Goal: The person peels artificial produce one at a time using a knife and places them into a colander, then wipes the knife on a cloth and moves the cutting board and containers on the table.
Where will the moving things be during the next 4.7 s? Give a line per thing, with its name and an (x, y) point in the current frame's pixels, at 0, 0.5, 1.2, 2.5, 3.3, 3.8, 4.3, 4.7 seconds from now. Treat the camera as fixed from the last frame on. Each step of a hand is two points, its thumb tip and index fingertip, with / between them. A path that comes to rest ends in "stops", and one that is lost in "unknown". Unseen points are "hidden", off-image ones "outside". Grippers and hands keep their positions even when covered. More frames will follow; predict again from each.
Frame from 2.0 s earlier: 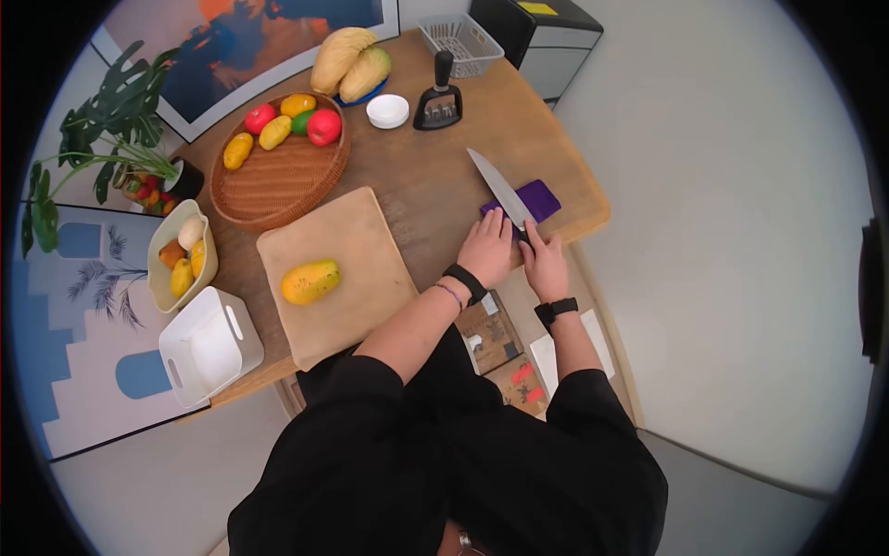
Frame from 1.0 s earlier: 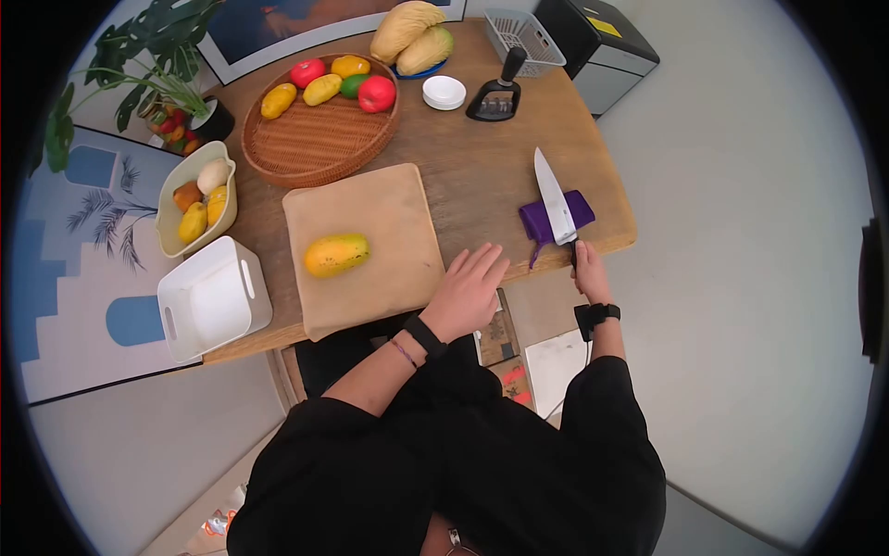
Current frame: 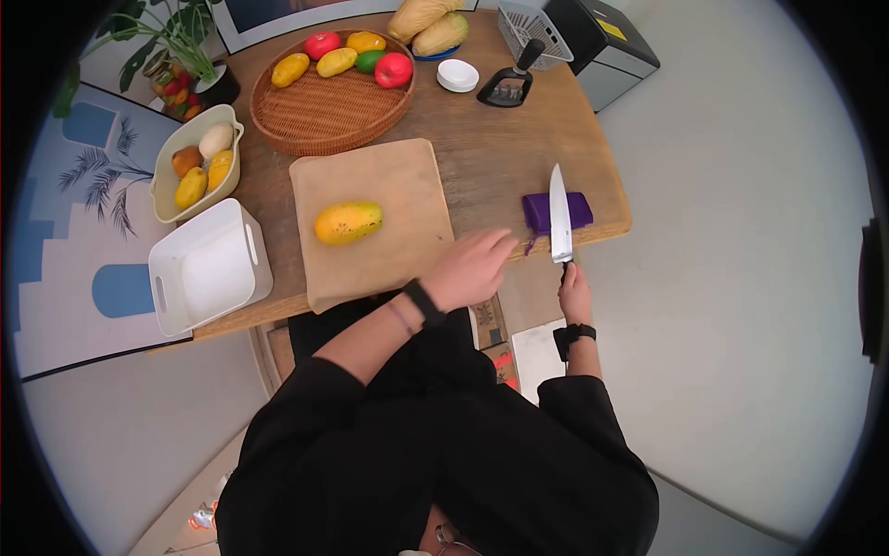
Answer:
chef's knife with black handle: (561, 225) (555, 226) (564, 276) (551, 191) (346, 242) (353, 232) (368, 226) (367, 227)
yellow-green speckled papaya: (349, 222) (349, 222) (349, 222) (353, 219) (349, 247) (356, 252) (350, 253) (347, 250)
left hand: (499, 263)/(511, 241) (534, 231)/(527, 201) (533, 232)/(525, 201) (360, 230)/(344, 201) (373, 266)/(342, 229) (374, 272)/(341, 233) (343, 274)/(336, 223) (350, 265)/(337, 230)
right hand: (570, 264)/(564, 273) (569, 267)/(565, 273) (580, 316)/(576, 324) (527, 239)/(538, 218) (393, 287)/(370, 245) (394, 280)/(378, 237) stops

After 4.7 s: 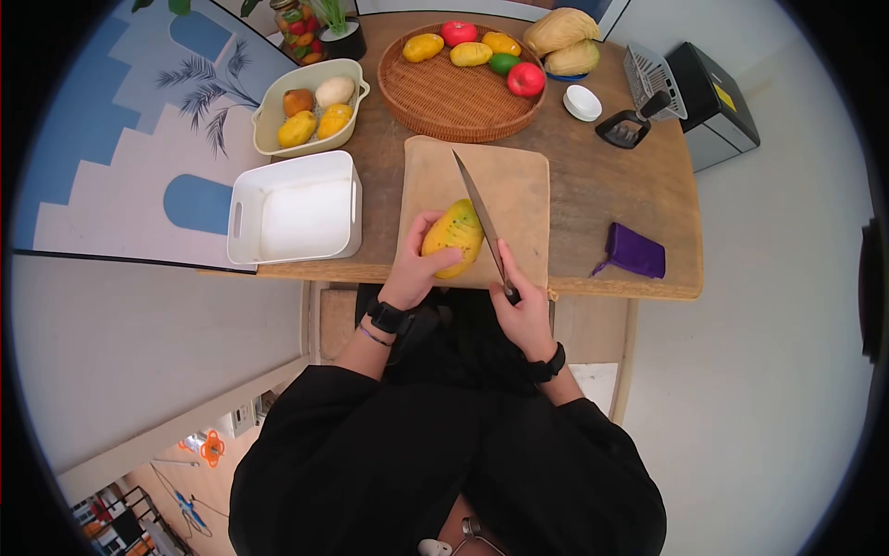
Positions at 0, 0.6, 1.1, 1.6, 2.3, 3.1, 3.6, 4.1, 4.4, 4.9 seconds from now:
chef's knife with black handle: (485, 222) (488, 221) (481, 225) (480, 227) (479, 235) (481, 243) (471, 240) (465, 238) (451, 245) (431, 261)
yellow-green speckled papaya: (454, 238) (457, 234) (457, 240) (453, 236) (447, 236) stops
left hand: (458, 253)/(451, 216) (467, 257)/(457, 216) (474, 256)/(453, 210) (468, 263)/(444, 215) (458, 256)/(441, 220) (434, 228)/(432, 206) (438, 230)/(432, 205) (428, 223)/(440, 207) (410, 214)/(433, 207) (416, 212)/(457, 220)
right hand: (496, 283)/(500, 238) (494, 287)/(501, 240) (487, 290)/(494, 244) (487, 292)/(494, 245) (483, 295)/(489, 248) (481, 299)/(490, 251) (478, 301)/(485, 254) (478, 298)/(485, 252) (476, 302)/(481, 257) (473, 308)/(466, 265)

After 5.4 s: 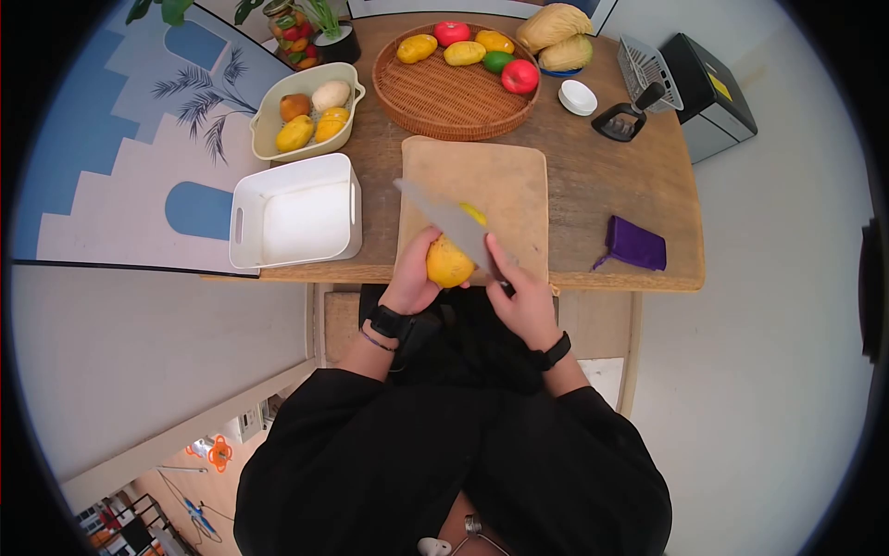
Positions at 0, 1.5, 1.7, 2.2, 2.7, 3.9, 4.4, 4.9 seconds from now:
chef's knife with black handle: (457, 228) (465, 220) (490, 210) (435, 259) (465, 222) (456, 239) (483, 232) (432, 266)
yellow-green speckled papaya: (454, 249) (454, 250) (453, 244) (455, 228) (447, 250) (452, 253) (442, 244) (447, 235)
left hand: (433, 223)/(462, 226) (423, 220)/(460, 222) (428, 222)/(470, 227) (427, 214)/(469, 225) (423, 223)/(465, 231) (429, 233)/(462, 244) (418, 228)/(454, 235) (420, 221)/(459, 228)
right hand: (492, 281)/(490, 236) (494, 273)/(493, 225) (509, 259)/(514, 218) (476, 303)/(464, 260) (494, 275)/(494, 227) (490, 289)/(490, 246) (492, 280)/(506, 237) (458, 306)/(464, 258)

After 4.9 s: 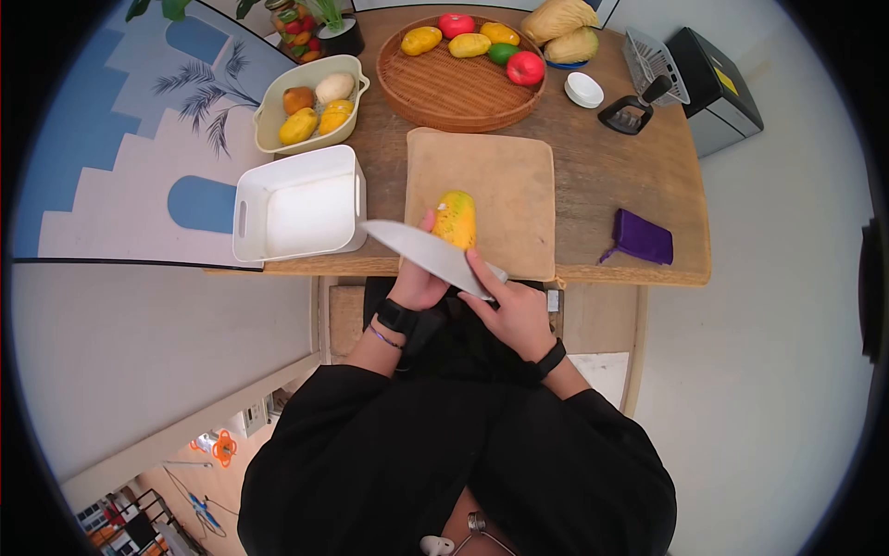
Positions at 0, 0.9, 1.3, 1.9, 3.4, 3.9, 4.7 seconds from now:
chef's knife with black handle: (438, 257) (440, 261) (489, 218) (446, 248) (459, 240) (487, 210) (454, 240)
right hand: (464, 298)/(470, 249) (467, 300)/(472, 253) (501, 258)/(513, 224) (474, 292)/(481, 247) (489, 287)/(498, 241) (500, 256)/(512, 217) (486, 285)/(492, 241)

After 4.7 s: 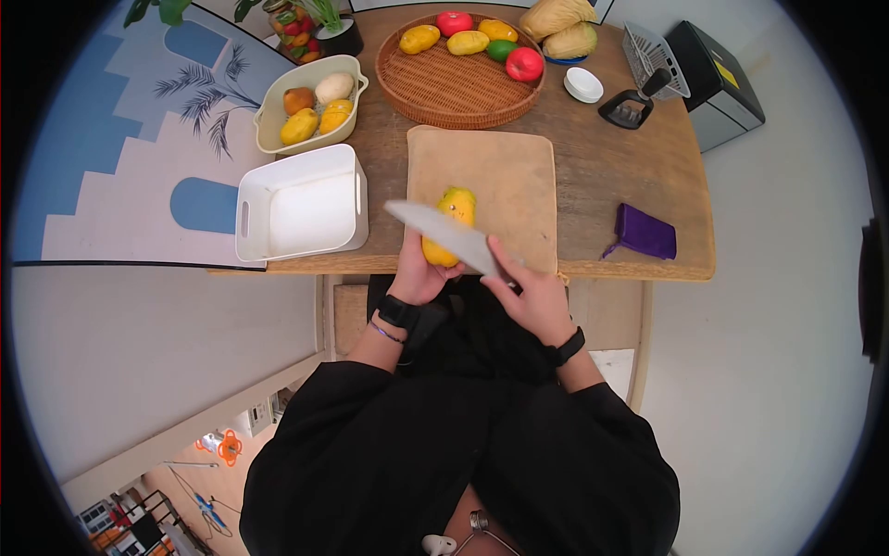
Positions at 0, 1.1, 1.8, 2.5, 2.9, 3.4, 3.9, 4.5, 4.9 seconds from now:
chef's knife with black handle: (454, 236) (506, 203) (453, 240) (455, 254) (524, 213) (459, 259) (488, 240) (518, 217) (476, 244)
right hand: (487, 281)/(492, 237) (519, 245)/(531, 214) (484, 286)/(489, 241) (486, 294)/(491, 251) (529, 255)/(545, 224) (489, 297)/(495, 255) (514, 286)/(524, 245) (531, 259)/(544, 227) (498, 288)/(504, 248)

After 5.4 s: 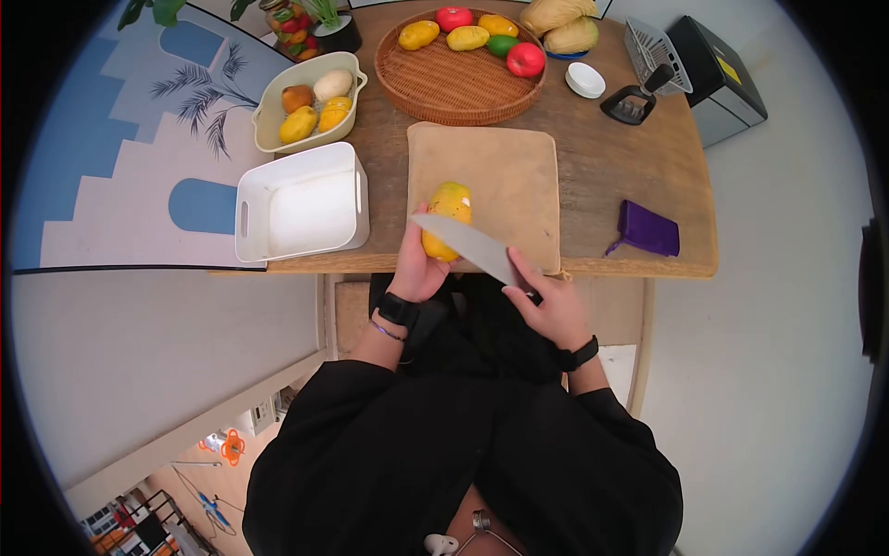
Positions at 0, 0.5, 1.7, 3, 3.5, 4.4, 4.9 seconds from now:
chef's knife with black handle: (478, 249) (512, 220) (516, 215) (518, 212) (496, 234) (528, 215) (512, 213)
right hand: (509, 289)/(515, 246) (525, 268)/(539, 231) (526, 261)/(541, 227) (525, 262)/(538, 231) (509, 275)/(521, 238) (537, 256)/(549, 224) (518, 259)/(531, 223)

